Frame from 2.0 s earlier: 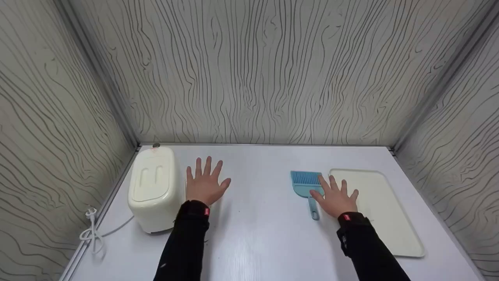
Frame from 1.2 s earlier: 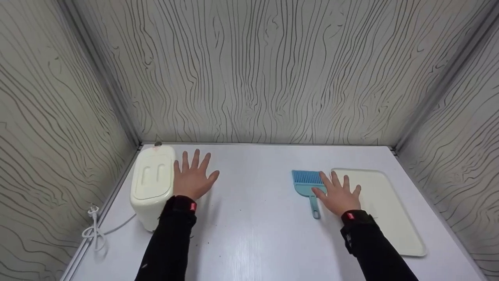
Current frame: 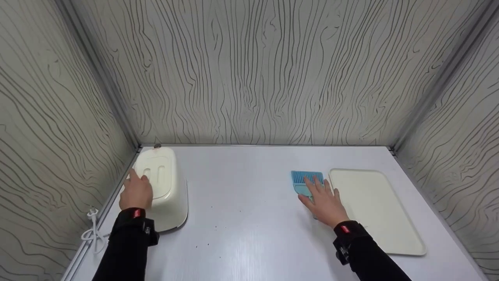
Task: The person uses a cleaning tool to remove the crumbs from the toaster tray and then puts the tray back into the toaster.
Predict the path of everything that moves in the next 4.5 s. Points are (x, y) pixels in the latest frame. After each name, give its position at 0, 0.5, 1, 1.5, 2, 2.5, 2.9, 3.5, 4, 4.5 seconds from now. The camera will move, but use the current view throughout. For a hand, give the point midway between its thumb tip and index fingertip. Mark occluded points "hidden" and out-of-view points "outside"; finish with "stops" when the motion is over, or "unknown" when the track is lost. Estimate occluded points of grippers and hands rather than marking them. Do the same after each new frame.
cream toaster: (161, 190) (174, 191) (188, 193) (208, 193) stops
left hand: (143, 179) (155, 184) (172, 186) (194, 186) (188, 177) stops
right hand: (308, 193) (296, 198) (285, 197) (273, 204) (259, 218) (243, 225) (238, 225) stops

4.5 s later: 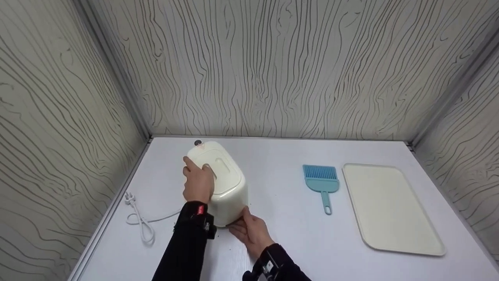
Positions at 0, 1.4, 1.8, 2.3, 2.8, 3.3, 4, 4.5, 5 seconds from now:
right hand: (247, 219) (247, 223) (245, 225) (246, 224) (246, 225) (248, 227) (251, 228) (252, 230) (253, 232)

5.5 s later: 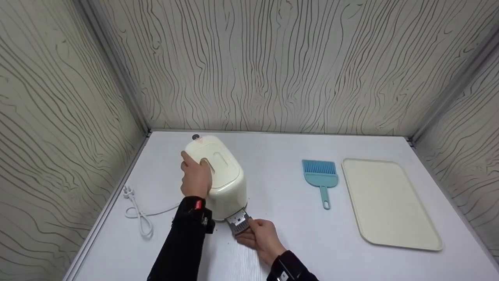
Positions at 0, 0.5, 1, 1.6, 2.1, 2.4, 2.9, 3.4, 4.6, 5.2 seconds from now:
metal crumb tray with gray handle: (239, 222) (239, 223) (240, 224) (241, 225) (243, 227) (243, 227) (244, 229) (246, 230) (251, 234) (255, 237)
right hand: (253, 228) (255, 230) (256, 233) (258, 235) (259, 238) (261, 239) (263, 241) (266, 245) (276, 252) (281, 256)

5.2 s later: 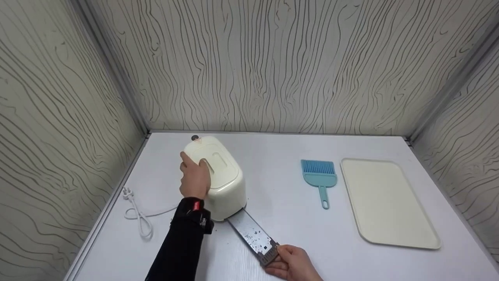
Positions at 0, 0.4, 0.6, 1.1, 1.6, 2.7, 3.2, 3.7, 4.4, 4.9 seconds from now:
metal crumb tray with gray handle: (254, 237) (257, 237) (260, 235) (270, 227) (285, 213) (284, 204) (280, 205) stops
right hand: (280, 255) (284, 256) (287, 256) (296, 249) (311, 237) (309, 228) (305, 230) (305, 230) (305, 229) (299, 230)

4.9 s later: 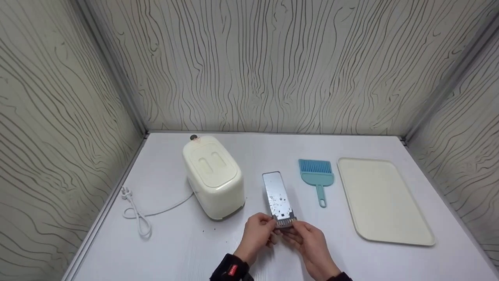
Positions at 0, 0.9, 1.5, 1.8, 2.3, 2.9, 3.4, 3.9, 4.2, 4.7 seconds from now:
left hand: (281, 228) (278, 223) (275, 221) (274, 221) (273, 220) (271, 220) (266, 220) stops
right hand: (297, 228) (288, 230) (281, 232) (279, 232) (278, 233) (277, 235) (302, 225) (322, 210) (333, 207) (347, 212)

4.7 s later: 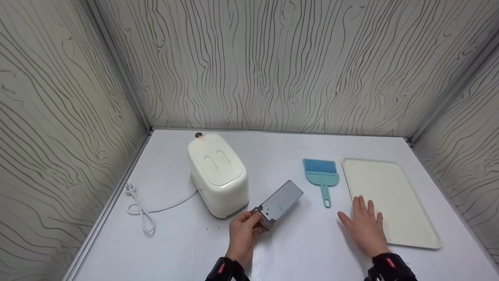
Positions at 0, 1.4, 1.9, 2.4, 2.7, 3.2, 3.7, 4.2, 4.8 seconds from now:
metal crumb tray with gray handle: (278, 204) (272, 200) (269, 198) (264, 196) (261, 196) stops
small blue brush: (321, 176) (289, 173) stops
cream rectangular plastic tray: (389, 202) (346, 209) stops
left hand: (266, 220) (261, 216) (257, 215) (252, 215) stops
right hand: (352, 213) (308, 229) (305, 229) (306, 227) (308, 224) (305, 215) (291, 218) (285, 219) (288, 221)

